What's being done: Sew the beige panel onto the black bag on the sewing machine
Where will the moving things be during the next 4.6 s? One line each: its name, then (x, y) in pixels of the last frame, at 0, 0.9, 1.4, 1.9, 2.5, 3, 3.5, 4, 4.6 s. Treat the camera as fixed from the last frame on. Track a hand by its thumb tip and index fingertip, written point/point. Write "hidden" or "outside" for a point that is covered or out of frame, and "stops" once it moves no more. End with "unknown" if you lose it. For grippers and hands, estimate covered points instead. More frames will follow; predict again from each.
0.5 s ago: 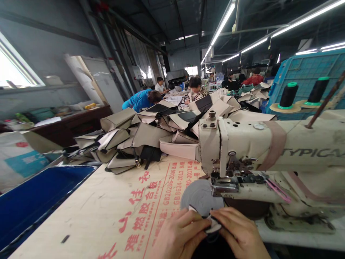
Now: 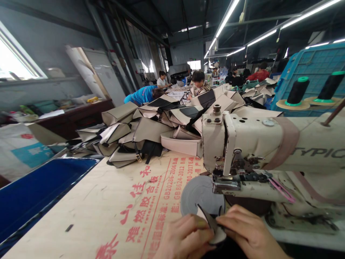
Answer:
black bag with beige panel: (215, 239) (222, 247) (210, 255) outside outside outside outside outside outside
left hand: (211, 245)/(216, 239) (219, 231)/(217, 242) unknown
right hand: (226, 232)/(217, 224) (230, 236)/(221, 228) outside/(226, 253) outside (228, 258)/(226, 255) (229, 240)/(224, 240) (231, 238)/(226, 238) (232, 235)/(226, 232) (232, 234)/(226, 232)

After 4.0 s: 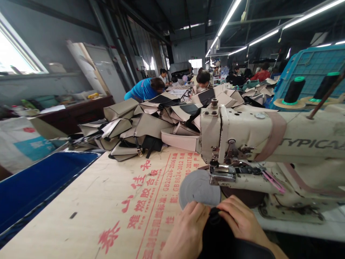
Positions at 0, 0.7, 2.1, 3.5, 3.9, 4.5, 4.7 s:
black bag with beige panel: (217, 237) (216, 244) (187, 199) (175, 191) (172, 192) (173, 187) (173, 187)
right hand: (222, 214)/(217, 212) (223, 214)/(218, 213) (215, 173)/(208, 176) (216, 172)/(210, 175) (213, 171)/(207, 180) (214, 168)/(208, 173) (213, 168)/(207, 173)

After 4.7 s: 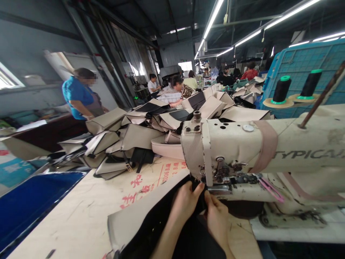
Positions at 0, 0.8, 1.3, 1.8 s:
black bag with beige panel: (159, 223) (157, 225) (158, 227) (154, 235)
left hand: (202, 183)/(200, 191) (202, 184)/(199, 194) (201, 185)/(198, 195) (199, 187)/(192, 199)
right hand: (206, 191)/(200, 195) (206, 193)/(201, 203) stops

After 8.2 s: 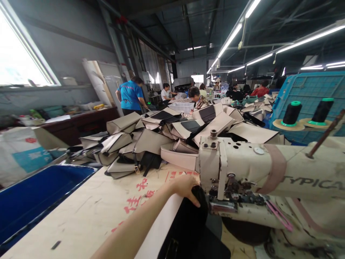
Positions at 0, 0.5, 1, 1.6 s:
black bag with beige panel: hidden outside (168, 249) (169, 255)

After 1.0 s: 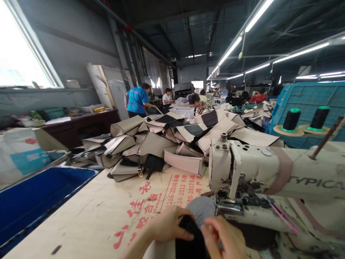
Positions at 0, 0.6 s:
left hand: (191, 241)/(195, 224) (199, 241)/(201, 222)

